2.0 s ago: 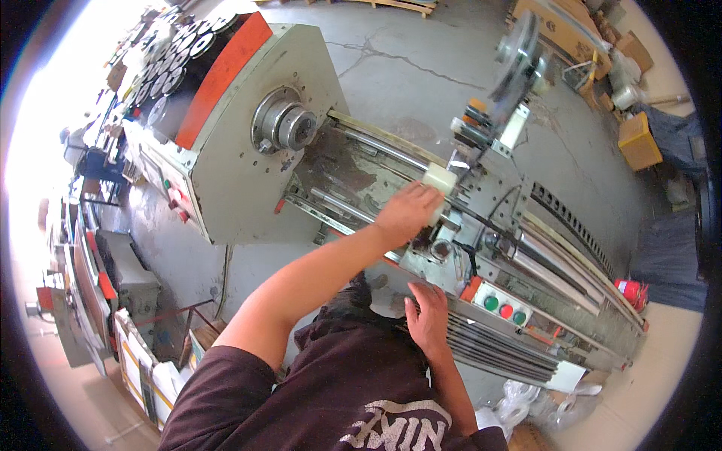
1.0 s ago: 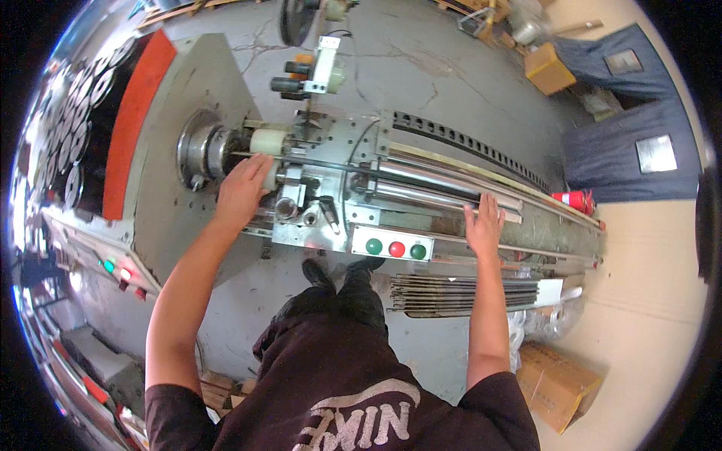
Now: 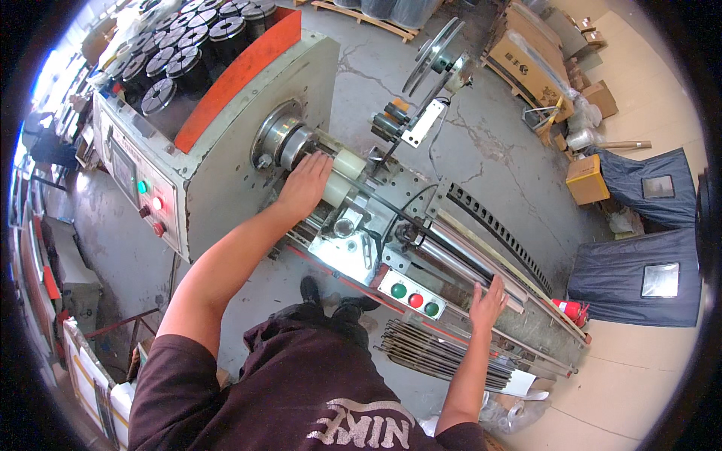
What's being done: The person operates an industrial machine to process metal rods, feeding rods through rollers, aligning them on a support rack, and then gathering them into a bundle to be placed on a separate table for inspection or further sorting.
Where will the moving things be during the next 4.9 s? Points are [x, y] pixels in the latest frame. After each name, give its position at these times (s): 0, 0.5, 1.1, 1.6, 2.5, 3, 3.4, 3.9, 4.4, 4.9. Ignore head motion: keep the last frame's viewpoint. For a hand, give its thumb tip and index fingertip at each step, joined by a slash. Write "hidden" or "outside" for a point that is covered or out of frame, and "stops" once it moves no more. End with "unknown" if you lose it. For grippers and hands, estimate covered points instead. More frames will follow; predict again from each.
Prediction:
dark metal rod: [400, 213] [398, 214] [387, 208] [379, 204] [358, 192] [352, 190] [347, 186] [336, 180] [330, 178] [317, 170]
left hand: [316, 182]/[330, 159] [313, 185]/[327, 154] [308, 186]/[325, 158] [308, 186]/[322, 164] [292, 175]/[301, 156] [305, 186]/[313, 170] [316, 192]/[330, 176] [284, 172]/[295, 152] [290, 177]/[309, 158] [318, 201]/[338, 178]
right hand: [478, 284]/[497, 277] [473, 283]/[492, 274] [464, 280]/[483, 268] [455, 276]/[475, 264] [432, 263]/[456, 251] [419, 255]/[443, 243] [396, 242]/[421, 228] [369, 219]/[394, 209] stops

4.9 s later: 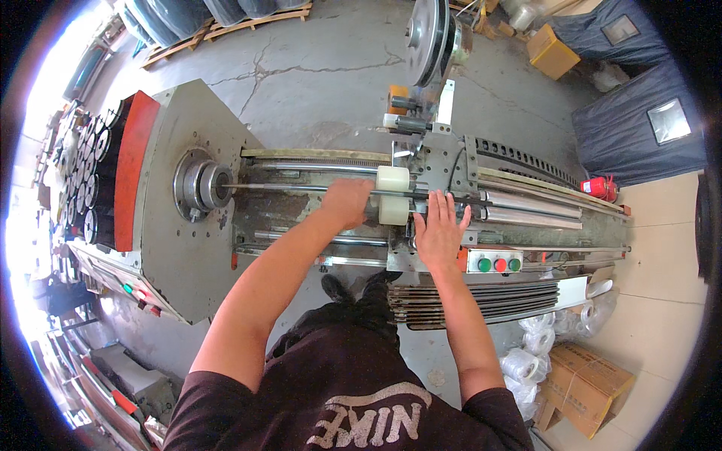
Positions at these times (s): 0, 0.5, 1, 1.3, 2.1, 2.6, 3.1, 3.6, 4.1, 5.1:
dark metal rod: [344, 189] [341, 187] [334, 188] [336, 189] [336, 191] [315, 196] [311, 198] [302, 197] [299, 195] [306, 187]
left hand: [360, 218]/[367, 185] [297, 203]/[296, 181] [280, 202]/[276, 186] [320, 202]/[317, 187] [341, 206]/[339, 190] [274, 203]/[271, 184] [294, 208]/[292, 183] [347, 209]/[349, 186] [379, 211]/[383, 195] [381, 208]/[384, 181]
right hand: [417, 216]/[434, 193] [425, 213]/[441, 192] [421, 212]/[437, 190] [412, 214]/[430, 190] [415, 216]/[432, 191] [422, 205]/[435, 186] [398, 153]/[396, 161] [393, 161]/[399, 162] [418, 155]/[412, 163] [419, 276]/[418, 277]

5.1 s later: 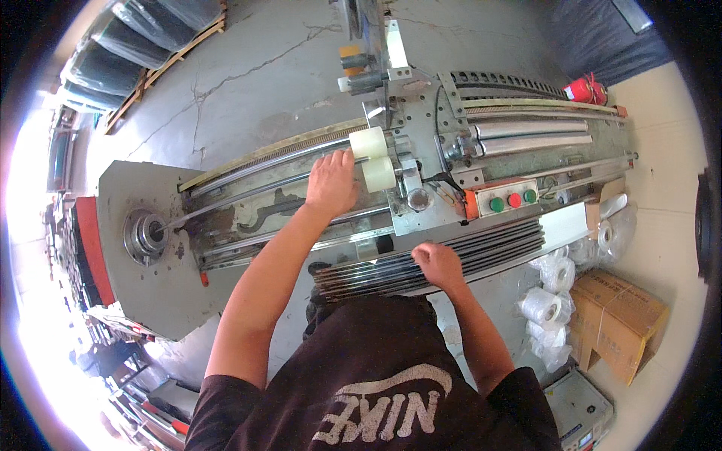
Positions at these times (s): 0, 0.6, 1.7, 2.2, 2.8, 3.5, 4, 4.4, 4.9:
strip of clear tape: hidden hidden [451, 204] [365, 164] [367, 160] [373, 160] [370, 132] [371, 147] [370, 163]
left hand: [354, 186]/[348, 155] [351, 171]/[342, 137] [361, 146]/[351, 148] [365, 145]/[354, 148] [365, 149]/[359, 156] [361, 139]/[349, 140] [360, 143]/[346, 141] [359, 145]/[347, 142] [366, 151]/[365, 152]
right hand: [416, 248]/[416, 248] [436, 212]/[421, 189] [443, 214]/[452, 205] [365, 173]/[377, 173] [370, 166]/[380, 166] [389, 148]/[384, 157] [388, 120]/[379, 128] [391, 137]/[382, 141] [371, 163]/[367, 166]

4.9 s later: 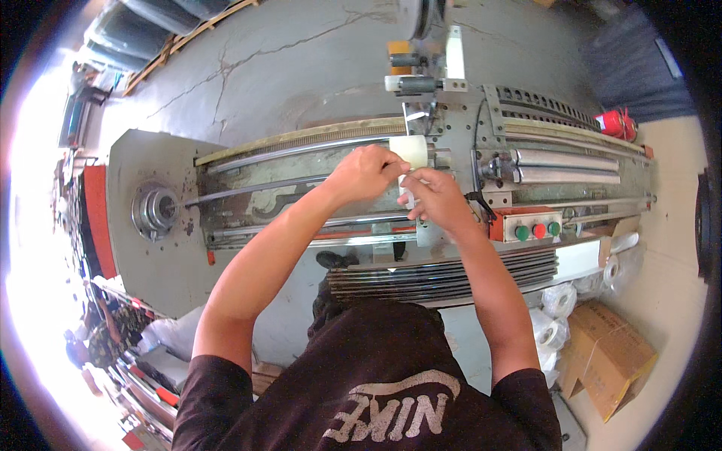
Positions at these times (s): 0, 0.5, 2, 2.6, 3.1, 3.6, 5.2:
dark metal rod: [293, 182] [298, 178] [375, 214] [450, 282] hidden hidden hidden
bundle of dark metal rods: [444, 278] [444, 278] [444, 278] [444, 278] [441, 276] [439, 278] [445, 296]
strip of clear tape: [403, 180] [399, 306] hidden hidden hidden hidden hidden
left hand: [401, 167]/[399, 167] [393, 169]/[387, 164] [252, 228]/[252, 219] [365, 278]/[364, 269] [327, 259]/[338, 258] [341, 274]/[345, 267] [348, 334]/[345, 327]
right hand: [405, 181]/[399, 182] [406, 311]/[399, 303] [492, 203]/[482, 200] [534, 258]/[535, 258] [479, 265]/[482, 260] [442, 300]/[443, 293] [499, 279]/[491, 261]

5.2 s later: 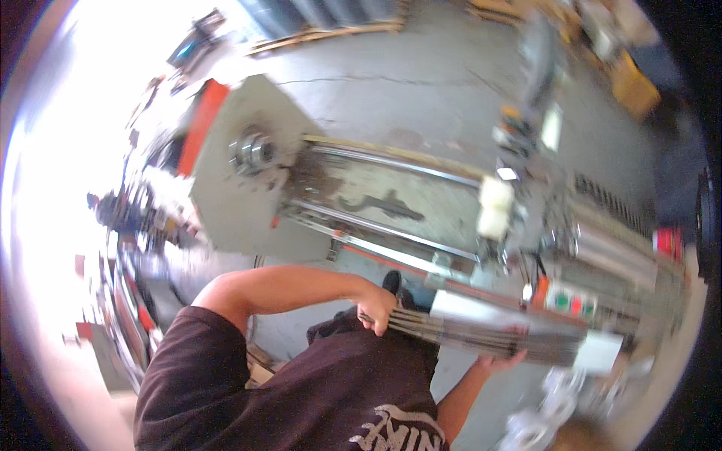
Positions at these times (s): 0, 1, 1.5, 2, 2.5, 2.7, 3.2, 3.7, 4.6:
bundle of dark metal rods: [479, 335] [293, 337] [168, 277] [138, 244] [134, 239] [130, 234] [141, 204] [160, 173] [170, 173]
left hand: [379, 335]/[378, 329] [256, 368]/[264, 356] [207, 369]/[210, 356] [172, 334]/[175, 329] [140, 316]/[144, 312] [127, 304]/[132, 300] [125, 262]/[128, 264] [138, 221]/[141, 223] [141, 216]/[147, 228]
right hand: [525, 348]/[524, 329] [346, 311]/[327, 311] [143, 271]/[147, 262] [122, 246]/[123, 245] [125, 236]/[126, 235] [123, 229]/[125, 228] [135, 198]/[138, 196] [156, 160]/[159, 160] [160, 156]/[169, 163]

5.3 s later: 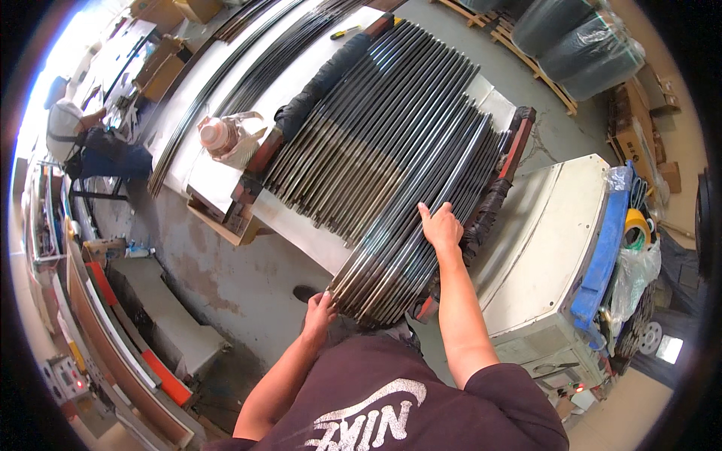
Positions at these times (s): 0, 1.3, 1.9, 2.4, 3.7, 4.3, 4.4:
few dark rods with bare ends: hidden hidden [400, 172] [406, 174] [385, 166] [386, 159] [380, 164]
left hand: [327, 292]/[324, 293] [365, 137]/[374, 127] [448, 96]/[465, 102] [469, 101]/[474, 102] [448, 90]/[452, 88] [446, 88]/[445, 85] [445, 86]/[443, 83]
right hand: [422, 206]/[448, 208] [338, 239]/[350, 246] [326, 254]/[341, 261] [332, 268]/[339, 268] [340, 266]/[334, 260] [337, 261]/[336, 265] [345, 241]/[361, 250]

